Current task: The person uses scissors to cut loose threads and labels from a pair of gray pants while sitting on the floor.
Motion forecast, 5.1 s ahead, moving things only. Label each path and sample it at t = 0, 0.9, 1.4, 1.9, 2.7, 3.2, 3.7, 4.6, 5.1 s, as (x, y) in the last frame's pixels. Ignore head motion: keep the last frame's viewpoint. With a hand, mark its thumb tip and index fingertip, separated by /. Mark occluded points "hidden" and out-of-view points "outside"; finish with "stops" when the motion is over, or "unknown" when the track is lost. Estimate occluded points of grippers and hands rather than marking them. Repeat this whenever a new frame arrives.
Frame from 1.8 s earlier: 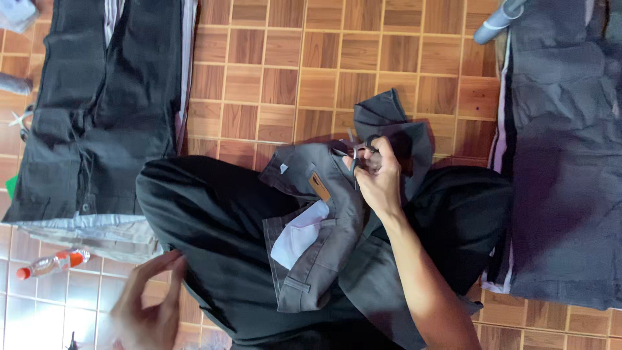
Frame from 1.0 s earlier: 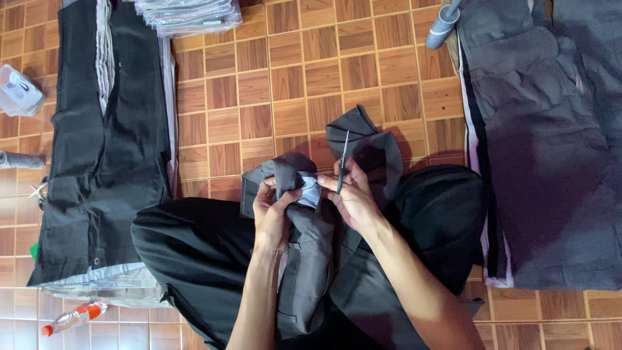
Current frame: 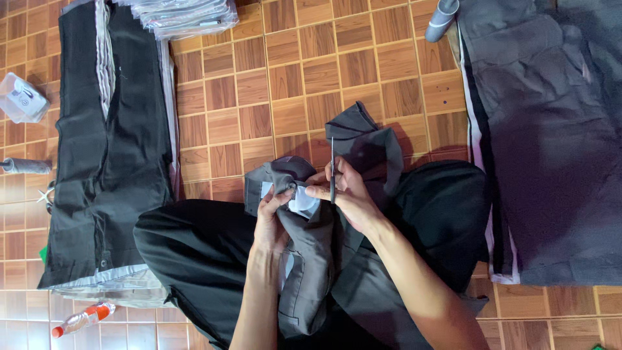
black-handled scissors: (332, 171) (341, 164) (334, 175) (330, 181) (328, 181) (319, 191) stops
left hand: (293, 193)/(290, 182) (293, 188)/(288, 179) (313, 207)/(300, 198) (312, 204)/(306, 202) (288, 200)/(289, 203) (282, 198)/(286, 201) (282, 196)/(283, 199) (297, 210)/(292, 209) (285, 204)/(286, 206)
right hand: (302, 191)/(322, 177) (316, 187)/(329, 176) (306, 192)/(322, 182) (309, 194)/(324, 185) (312, 201)/(321, 186) (303, 208)/(320, 187) (313, 206)/(321, 187) stops

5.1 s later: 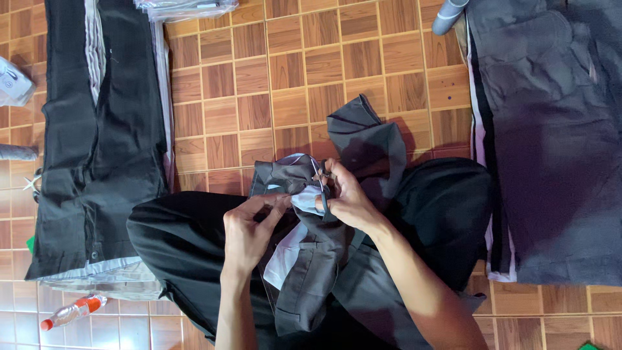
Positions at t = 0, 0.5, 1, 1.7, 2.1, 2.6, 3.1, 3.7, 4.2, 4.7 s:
gray pants with brown leather patch: (323, 235) (321, 236) (308, 246) (297, 248) (296, 248) (297, 246) (310, 236) (308, 237) (305, 240) (304, 240)
black-handled scissors: (322, 184) (322, 180) (310, 224) (301, 213) (304, 212) (299, 209) (320, 165) (321, 201) (312, 212) (319, 210)
left hand: (289, 200)/(289, 201) (287, 198)/(288, 200) (286, 195)/(286, 198) (284, 196)/(284, 197) (281, 196)/(281, 197) (281, 199)/(280, 199) (271, 197)/(270, 198) (284, 193)/(280, 181) (274, 190)/(276, 190) (285, 188)/(282, 186)
right hand: (315, 201)/(320, 179) (311, 197)/(327, 185) (298, 241)/(335, 250) (289, 226)/(318, 238) (296, 226)/(323, 233) (293, 224)/(321, 231) (309, 178)/(325, 188) (311, 217)/(329, 220) (302, 225)/(331, 233) (311, 222)/(334, 231)

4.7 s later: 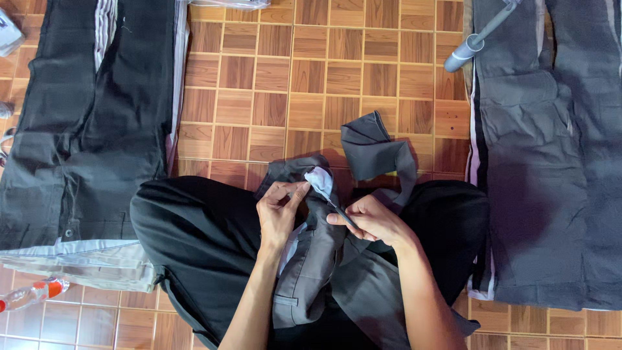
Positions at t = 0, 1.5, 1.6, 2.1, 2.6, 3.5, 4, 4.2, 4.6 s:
gray pants with brown leather patch: (323, 238) (324, 237) (325, 237) (326, 234) (326, 236) (318, 251) (315, 239) (318, 237) (323, 239)
black-handled scissors: (339, 211) (352, 191) (354, 191) (353, 193) (354, 193) (301, 198) (290, 185) (298, 178) (304, 176)
left hand: (310, 185)/(307, 183) (310, 187)/(305, 180) (318, 189)/(308, 180) (303, 183)/(305, 183) (240, 208)/(244, 207) (232, 217)/(239, 219) (235, 199)/(242, 202) (229, 187)/(237, 188) (273, 175)/(286, 178)
right hand: (331, 222)/(352, 233) (346, 202)/(360, 219) (346, 202)/(361, 219) (346, 203)/(360, 220) (348, 203)/(361, 220) (302, 223)/(323, 191) (271, 216)/(270, 178) (271, 200)/(287, 176) (303, 197)/(299, 173)

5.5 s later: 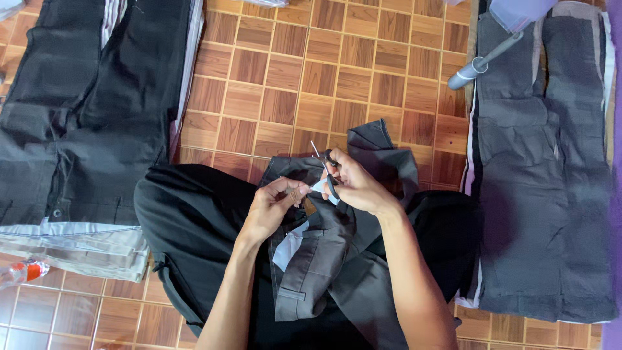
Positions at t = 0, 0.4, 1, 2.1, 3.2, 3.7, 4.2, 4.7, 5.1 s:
gray pants with brown leather patch: (330, 233) (329, 233) (310, 245) (312, 250) (322, 236) (322, 236) (322, 236) (326, 238) (336, 232)
black-handled scissors: (326, 167) (326, 165) (311, 219) (307, 215) (388, 150) (399, 152) (397, 154) (328, 188) (385, 168)
left hand: (307, 188)/(308, 191) (304, 185)/(305, 191) (284, 191)/(285, 198) (287, 202)/(285, 208) (147, 288)/(150, 284) outside outside (166, 285)/(171, 274) (319, 204)/(301, 200)
right hand: (314, 188)/(326, 172) (314, 188)/(325, 172) (301, 231)/(329, 251) (298, 223)/(320, 250) (372, 154)/(376, 175) (385, 155)/(383, 172) (384, 155)/(383, 172) (325, 195)/(334, 180) (361, 164)/(383, 164)

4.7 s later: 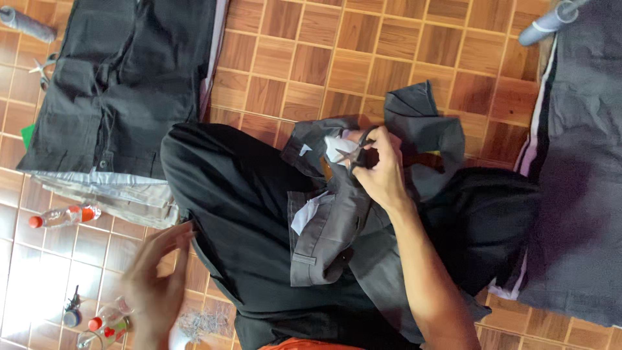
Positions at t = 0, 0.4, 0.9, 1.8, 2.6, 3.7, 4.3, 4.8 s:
gray pants with brown leather patch: (348, 209) (359, 204) (368, 201) (337, 204) (350, 206) (351, 207) (351, 199) (351, 193)
black-handled scissors: (354, 156) (423, 136) (449, 133) (349, 170) (379, 140) (361, 165) (440, 129) (440, 125)
left hand: (184, 238)/(189, 227) (342, 172)/(324, 167) (361, 153)/(345, 159) (306, 170)/(304, 153) (329, 200)/(325, 186) (375, 131)/(372, 156) (383, 170)/(366, 173) (396, 131)/(374, 123)
right hand: (350, 163)/(361, 146) (395, 131)/(421, 132) (414, 125)/(437, 130) (367, 177)/(370, 156) (383, 164)/(402, 140) (354, 166)/(378, 150) (418, 134)/(440, 132) (419, 133)/(441, 131)

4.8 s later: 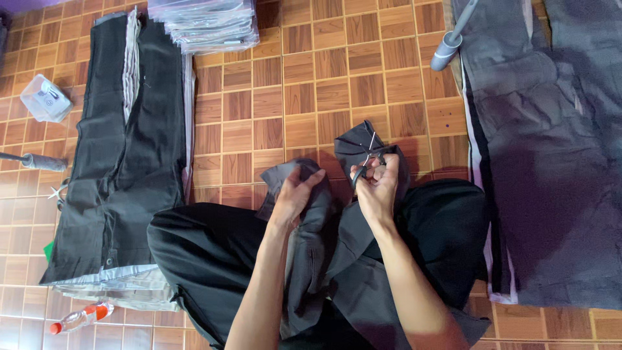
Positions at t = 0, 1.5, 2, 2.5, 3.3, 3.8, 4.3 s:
gray pants with brown leather patch: (313, 233) (321, 241) (322, 242) (321, 246) (313, 235) (310, 232) (306, 232)
black-handled scissors: (369, 156) (371, 156) (372, 156) (335, 169) (329, 181) (331, 178) (320, 192)
left hand: (332, 171)/(319, 168) (338, 200)/(306, 182) (334, 195)/(306, 182) (338, 204)/(322, 190) (303, 193)/(299, 195) (301, 198)/(296, 192) (297, 194)/(292, 189)
right hand: (355, 166)/(373, 160) (354, 166)/(373, 160) (355, 165)/(373, 159) (324, 181)/(344, 172) (322, 190)/(338, 172) (320, 192)/(337, 176) (303, 204)/(319, 187)

